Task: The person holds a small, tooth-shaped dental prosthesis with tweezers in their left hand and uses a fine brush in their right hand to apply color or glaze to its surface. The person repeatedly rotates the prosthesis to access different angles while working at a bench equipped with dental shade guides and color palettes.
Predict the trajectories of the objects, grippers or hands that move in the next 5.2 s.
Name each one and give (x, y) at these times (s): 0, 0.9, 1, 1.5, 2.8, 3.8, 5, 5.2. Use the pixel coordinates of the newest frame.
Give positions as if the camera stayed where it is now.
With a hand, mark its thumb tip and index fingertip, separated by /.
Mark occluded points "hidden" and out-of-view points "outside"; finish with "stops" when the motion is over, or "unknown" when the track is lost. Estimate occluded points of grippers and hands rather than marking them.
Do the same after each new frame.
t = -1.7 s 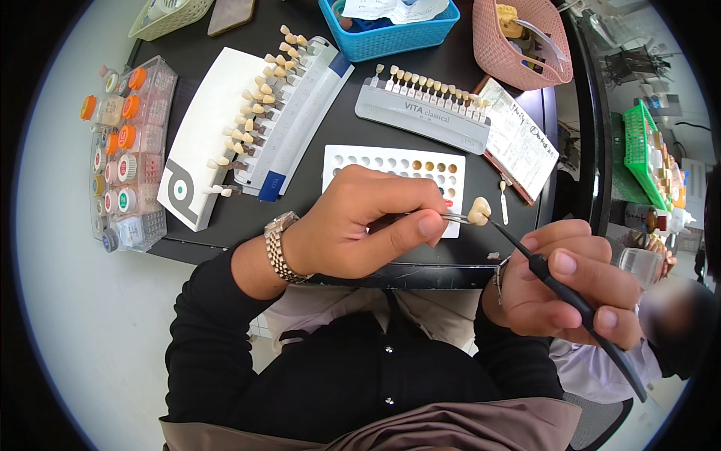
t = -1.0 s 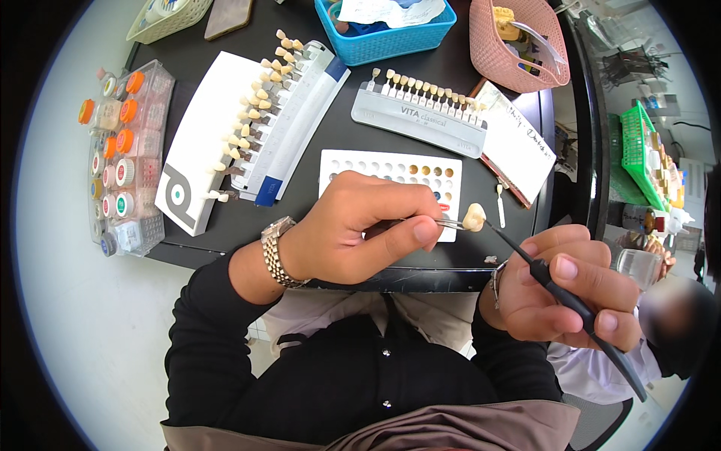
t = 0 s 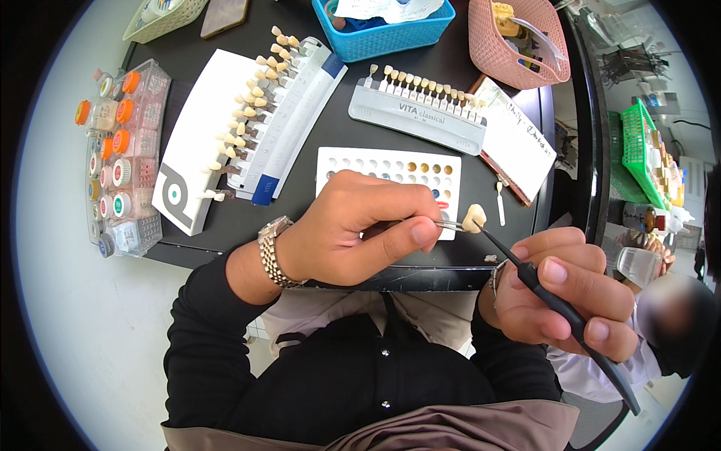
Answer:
black fine-tipped brush: (563, 309) (570, 304) (559, 305) (560, 304) (573, 306) (562, 309) (581, 298) (565, 303)
right hand: (552, 351)/(604, 322) (562, 353)/(610, 318) (552, 354)/(605, 322) (550, 352)/(602, 323) (564, 352)/(611, 320) (529, 325)/(597, 322) (549, 318)/(615, 308) (533, 325)/(603, 315)

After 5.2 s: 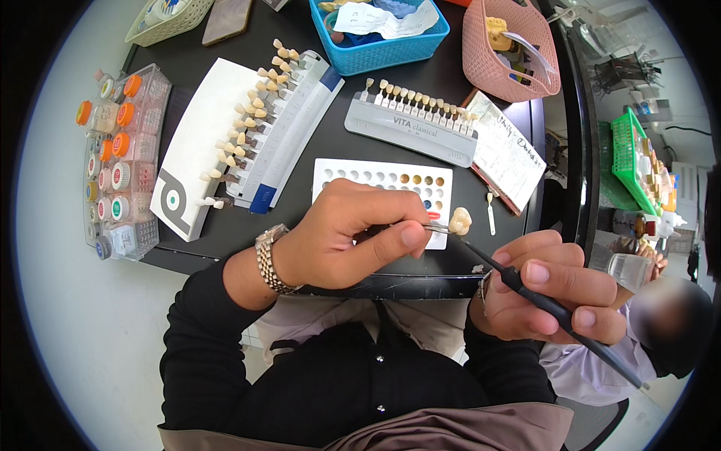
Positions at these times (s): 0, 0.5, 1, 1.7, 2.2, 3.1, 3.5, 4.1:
ivory dental crown prosthesis: (460, 221) (460, 217) (447, 211) (435, 216) (442, 224) (458, 259) (461, 257) (469, 261)
curved metal tweezers: (434, 228) (434, 224) (424, 219) (413, 225) (417, 233) (435, 256) stops
black fine-tipped brush: (552, 306) (566, 292) (558, 293) (577, 305) (554, 317) (568, 315) (568, 312) (570, 308)
left hand: (420, 233)/(415, 241) (422, 228)/(409, 251) (416, 223)/(402, 251) (412, 232)/(403, 246) (415, 239)/(407, 247) (421, 254)/(416, 244) (422, 250)/(419, 242) (426, 252)/(423, 243)
right hand: (522, 326)/(589, 315) (542, 318)/(605, 300) (530, 305)/(592, 289) (545, 331)/(589, 293) (520, 318)/(584, 313) (547, 338)/(602, 308) (564, 337)/(602, 304) (565, 340)/(610, 304)

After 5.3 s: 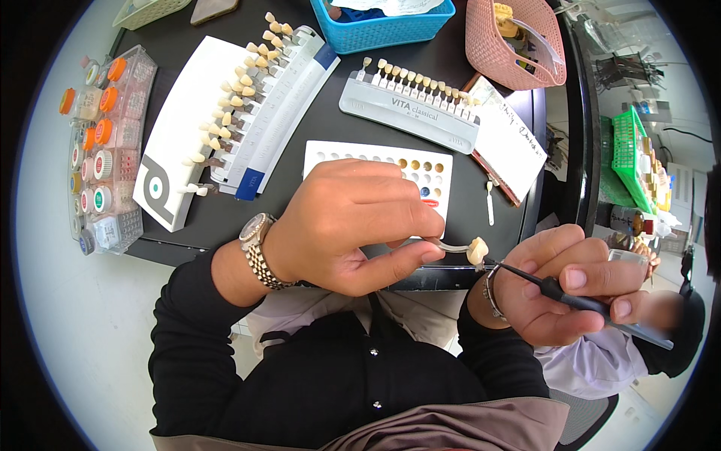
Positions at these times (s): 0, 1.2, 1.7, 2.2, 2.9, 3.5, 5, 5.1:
ivory dental crown prosthesis: (477, 250) (480, 219) (478, 220) (478, 221) (481, 228) (476, 226) (463, 233) (458, 233)
curved metal tweezers: (443, 246) (444, 218) (443, 220) (442, 219) (444, 223) (440, 221) (432, 227) (429, 227)
black fine-tipped brush: (585, 303) (563, 303) (571, 297) (573, 294) (588, 282) (574, 289) (578, 284) (571, 305)
left hand: (432, 249)/(428, 232) (425, 217)/(425, 210) (425, 218)/(425, 211) (424, 218)/(423, 207) (423, 218)/(426, 207) (420, 218)/(419, 207) (419, 225)/(417, 210) (419, 225)/(417, 210)
right hand: (585, 341)/(623, 305) (574, 346)/(605, 307) (587, 335)/(612, 297) (589, 328)/(611, 293) (603, 316)/(621, 280) (594, 322)/(610, 287) (589, 333)/(613, 289) (586, 337)/(609, 293)

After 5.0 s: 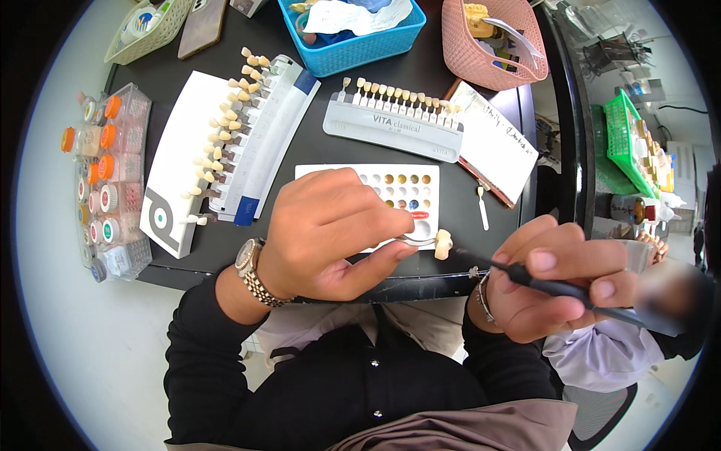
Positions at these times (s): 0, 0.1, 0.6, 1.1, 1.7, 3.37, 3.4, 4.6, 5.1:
ivory dental crown prosthesis: (443, 244) (439, 244) (430, 248) (423, 249) (423, 248) (459, 261) (460, 261) (454, 268) (441, 274)
curved metal tweezers: (412, 240) (409, 241) (405, 242) (402, 244) (400, 241) (431, 244) (431, 244) (426, 248) (422, 248)
black fine-tipped brush: (559, 289) (552, 311) (564, 305) (571, 297) (571, 304) (569, 278) (573, 276) (573, 267) (584, 274)
left hand: (398, 240)/(397, 225) (399, 240)/(397, 226) (397, 238)/(397, 227) (398, 238)/(398, 229) (396, 239)/(399, 224) (396, 243)/(423, 218) (397, 243)/(424, 217) (396, 248)/(418, 221) (388, 242)/(406, 226)
right hand: (572, 338)/(599, 290) (568, 343)/(595, 295) (565, 345)/(593, 294) (561, 345)/(592, 296) (573, 341)/(601, 293) (597, 306)/(602, 259) (598, 305)/(603, 256) (604, 278)/(603, 240) (618, 301)/(617, 253)

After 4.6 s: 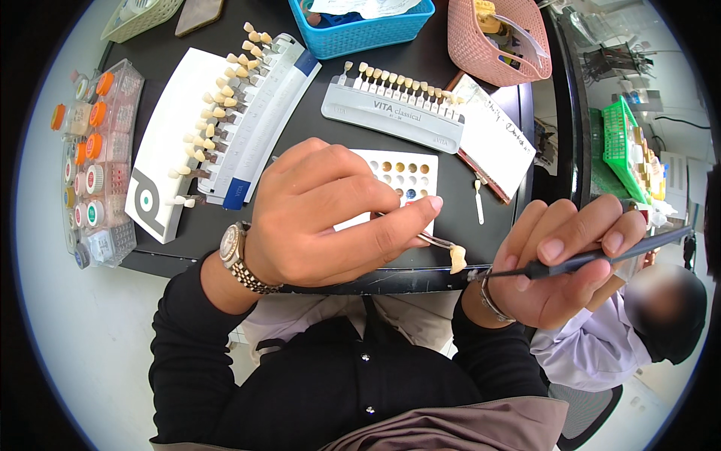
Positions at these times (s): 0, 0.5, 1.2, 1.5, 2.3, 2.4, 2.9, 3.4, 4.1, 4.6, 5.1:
ivory dental crown prosthesis: (457, 259) (444, 266) (447, 286) (447, 285) (452, 153) (453, 145) (449, 142) (448, 141) (448, 145) (399, 150) (375, 90)
curved metal tweezers: (429, 238) (424, 238) (428, 255) (427, 254) (409, 166) (414, 161) (410, 163) (411, 161) (411, 164) (378, 167) (355, 118)
black fine-tipped brush: (582, 260) (591, 268) (583, 288) (580, 284) (579, 271) (574, 262) (545, 239) (541, 238) (541, 234) (597, 278) (631, 211)
left hand: (396, 237)/(423, 208) (388, 230)/(410, 213) (401, 246)/(426, 226) (398, 241)/(424, 224) (402, 188)/(404, 188) (402, 181)/(407, 192) (400, 178)/(406, 196) (399, 177)/(406, 195) (402, 182)/(406, 196) (369, 183)/(391, 191) (348, 132)/(374, 165)
right hand: (614, 272)/(611, 236) (625, 295)/(622, 249) (605, 316)/(610, 273) (610, 301)/(610, 263) (597, 327)/(632, 287) (589, 310)/(625, 272) (556, 273)/(588, 244) (552, 269)/(585, 241) (559, 268)/(593, 239) (574, 272)/(606, 253) (636, 203)/(630, 182)

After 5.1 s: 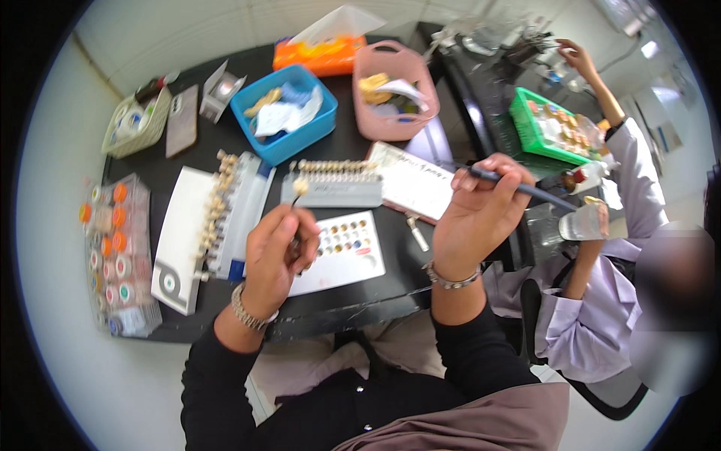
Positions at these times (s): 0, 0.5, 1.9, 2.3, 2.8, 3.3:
ivory dental crown prosthesis: (301, 186) (304, 172) (312, 172) (314, 176) stops
black fine-tipped brush: (516, 186) (438, 219) (419, 189) (431, 182) (421, 195) (415, 198)
right hand: (515, 178)/(507, 165) (439, 220)/(432, 212) (399, 196)/(405, 185) (414, 188)/(418, 181) (396, 209)/(398, 202) (388, 217)/(391, 210)

